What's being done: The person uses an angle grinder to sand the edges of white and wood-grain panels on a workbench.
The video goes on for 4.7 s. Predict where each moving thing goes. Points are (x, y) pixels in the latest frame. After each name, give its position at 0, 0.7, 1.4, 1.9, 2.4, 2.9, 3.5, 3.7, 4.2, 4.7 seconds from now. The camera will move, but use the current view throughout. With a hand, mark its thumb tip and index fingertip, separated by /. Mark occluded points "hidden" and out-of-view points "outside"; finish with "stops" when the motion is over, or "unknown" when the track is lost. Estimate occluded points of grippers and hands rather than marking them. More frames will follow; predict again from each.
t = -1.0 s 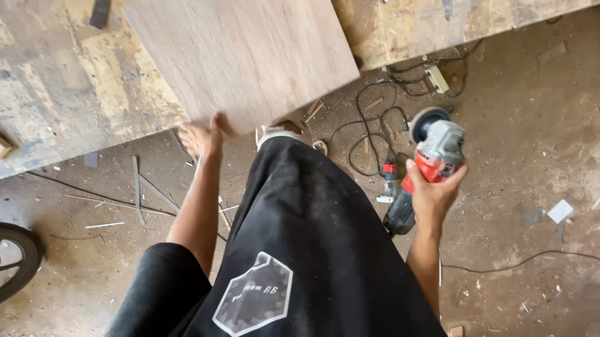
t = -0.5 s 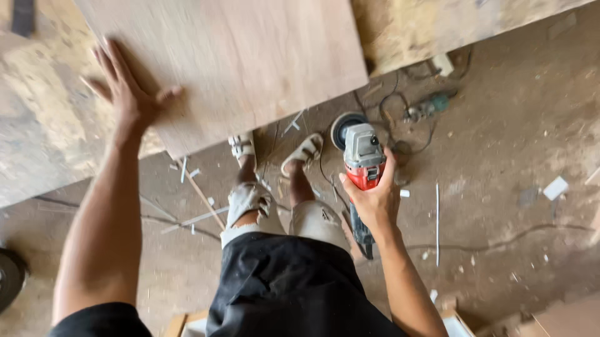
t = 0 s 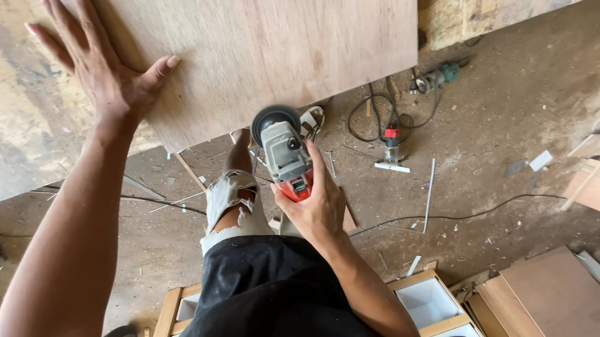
red and grey angle grinder: (293, 180) (414, 139) (329, 163) (202, 208) (345, 163) (497, 159) (511, 228) (518, 225) (534, 168) (537, 156)
large white and wood-grain panel: (253, 51) (252, 46) (275, 42) (272, 51) (257, 48) outside outside outside hidden outside
left hand: (178, 59)/outside (176, 65)/outside (191, 60)/(92, 1) (169, 44)/outside (165, 57)/outside (188, 69)/(186, 32) (272, 55)/(329, 11) outside unknown
right hand: (277, 187)/(313, 145) (387, 143)/(438, 105) (305, 170)/(347, 133) (195, 214)/(212, 174) (321, 167)/(365, 132) (474, 156)/(527, 136) (505, 222)/(533, 211) (523, 216)/(549, 211) outside/(558, 148) outside/(572, 125)

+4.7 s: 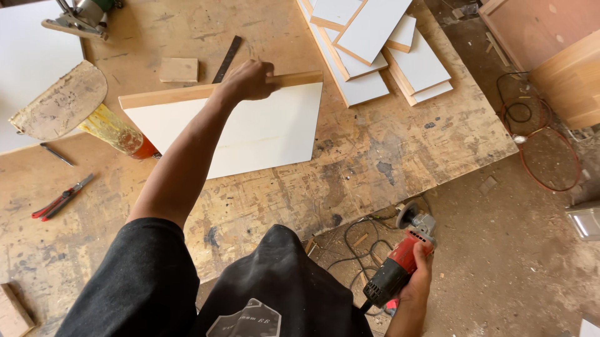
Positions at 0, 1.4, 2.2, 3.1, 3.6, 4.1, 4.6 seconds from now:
red and grey angle grinder: (404, 256) (410, 276) (417, 261) (407, 294) (409, 312) (405, 322) (394, 330)
large white and wood-grain panel: (239, 126) (240, 130) (239, 131) (242, 133) (238, 114) (272, 143) (280, 141)
left hand: (274, 84)/(272, 81) (203, 118)/(189, 113) (129, 103)/(126, 121) (230, 124)/(208, 111) (202, 97)/(188, 98) (244, 161)/(238, 172) (252, 173)/(241, 161)
right hand: (419, 243)/(417, 240) (412, 263)/(422, 257) (419, 248)/(414, 247) (411, 280)/(415, 277) (416, 298)/(416, 301) (397, 302)/(408, 310) (384, 313)/(393, 322)

